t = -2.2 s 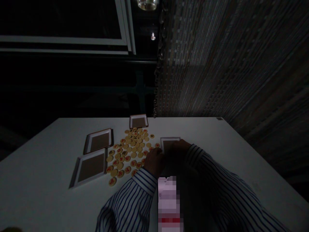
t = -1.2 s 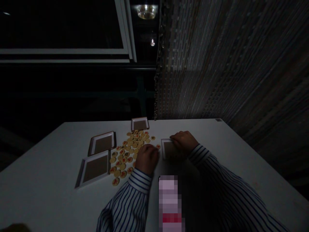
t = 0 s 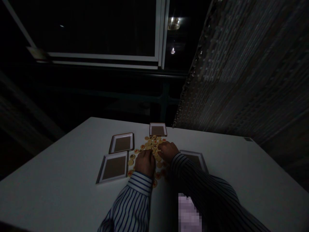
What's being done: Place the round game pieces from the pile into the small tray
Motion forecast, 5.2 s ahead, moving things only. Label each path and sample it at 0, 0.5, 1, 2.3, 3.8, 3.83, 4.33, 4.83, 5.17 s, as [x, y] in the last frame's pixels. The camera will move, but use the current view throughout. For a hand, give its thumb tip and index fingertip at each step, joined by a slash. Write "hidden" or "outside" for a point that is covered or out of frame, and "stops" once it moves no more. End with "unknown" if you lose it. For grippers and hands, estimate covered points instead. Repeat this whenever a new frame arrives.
round wooden game piece: hidden [161, 149] [160, 150] [168, 146] hidden hidden hidden hidden hidden
left hand: [152, 156]/[152, 151] [154, 156]/[155, 151] [157, 155]/[157, 149] [155, 152]/[155, 150] [156, 153]/[156, 152] [156, 153]/[156, 152] [156, 154]/[157, 153] [152, 147]/[152, 144] [154, 147]/[153, 146]
right hand: [159, 152]/[159, 150] [161, 150]/[160, 150] [160, 149]/[159, 150] [168, 149]/[167, 144] [166, 151]/[166, 150] [165, 151]/[165, 150] [165, 151]/[165, 150] [165, 148]/[163, 146] [162, 150]/[160, 145]

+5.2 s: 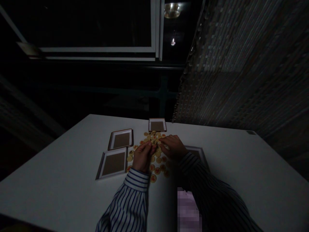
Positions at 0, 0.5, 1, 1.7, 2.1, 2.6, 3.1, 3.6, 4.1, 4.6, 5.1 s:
right hand: [161, 145]/[159, 141] [158, 150]/[156, 143] [157, 164]/[155, 158] [157, 168]/[155, 163] [157, 167]/[155, 163] [161, 162]/[159, 157] [160, 163]/[158, 158] [157, 153]/[155, 151] [158, 150]/[156, 150] [156, 155]/[152, 151] [159, 158]/[158, 154]

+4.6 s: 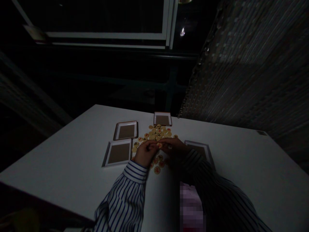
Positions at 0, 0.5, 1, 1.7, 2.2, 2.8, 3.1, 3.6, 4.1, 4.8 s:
left hand: [159, 147]/[158, 144] [155, 150]/[156, 147] [156, 155]/[156, 149] [156, 155]/[156, 149] [157, 154]/[156, 149] [154, 151]/[153, 146] [144, 144]/[145, 141] [142, 143]/[143, 139] [147, 140]/[146, 135] [142, 137]/[142, 135]
right hand: [161, 148]/[157, 144] [164, 151]/[162, 148] [165, 153]/[163, 150] [165, 155]/[162, 149] [166, 150]/[161, 144] [165, 144]/[162, 142] [159, 139]/[159, 138] [153, 139]/[153, 136] [148, 136]/[146, 137] [145, 138]/[142, 134]

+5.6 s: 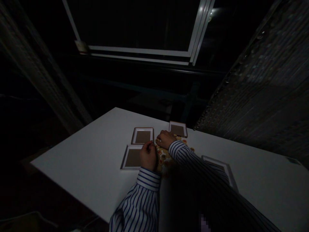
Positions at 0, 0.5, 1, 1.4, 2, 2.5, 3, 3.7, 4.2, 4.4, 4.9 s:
round wooden game piece with dark marking: hidden hidden hidden hidden [172, 147] [176, 152] [190, 162] [204, 165] [207, 169] hidden hidden
left hand: [152, 144]/[153, 142] [155, 146]/[156, 143] [159, 149]/[161, 146] [160, 149]/[161, 147] [167, 149]/[167, 145] [174, 153]/[172, 150] [189, 163]/[187, 158] [206, 164]/[202, 160] [210, 170]/[206, 165] [212, 171]/[208, 166] [210, 171]/[209, 168]
right hand: [157, 142]/[159, 140] [167, 142]/[166, 140] [172, 151]/[170, 148] [172, 152]/[170, 150] [172, 150]/[171, 146] [183, 158]/[178, 148] [210, 164]/[204, 157] [220, 167]/[214, 162] [221, 165]/[214, 161] [215, 164]/[208, 161] [214, 171]/[207, 169]

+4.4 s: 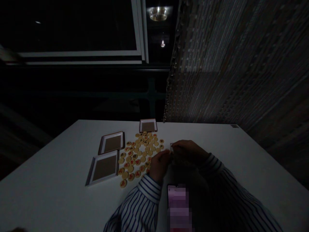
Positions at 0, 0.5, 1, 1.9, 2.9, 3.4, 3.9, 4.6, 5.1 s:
left hand: [172, 155]/[171, 152] [172, 156]/[172, 153] [172, 156]/[172, 153] [168, 158]/[170, 155] [170, 161]/[172, 157] [171, 161]/[172, 157] [169, 161]/[171, 156] [146, 148]/[147, 144] [134, 151]/[137, 149]
right hand: [176, 148]/[171, 147] [176, 154]/[171, 155] [175, 155]/[171, 155] [178, 159]/[176, 158] unknown

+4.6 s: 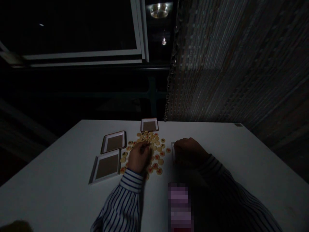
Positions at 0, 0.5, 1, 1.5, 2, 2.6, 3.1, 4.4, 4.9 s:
left hand: [148, 148]/[148, 143] [135, 151]/[138, 148] [137, 151]/[140, 148] [138, 152]/[141, 148] [138, 151]/[141, 148] [138, 151]/[141, 148] [141, 151]/[142, 145] [146, 151]/[144, 146] [146, 151]/[145, 147]
right hand: [177, 148]/[177, 149] [154, 152]/[153, 150] [149, 151]/[147, 149] [148, 150]/[148, 148] [148, 150]/[148, 148] [148, 149]/[147, 147] [146, 146]/[146, 144] stops

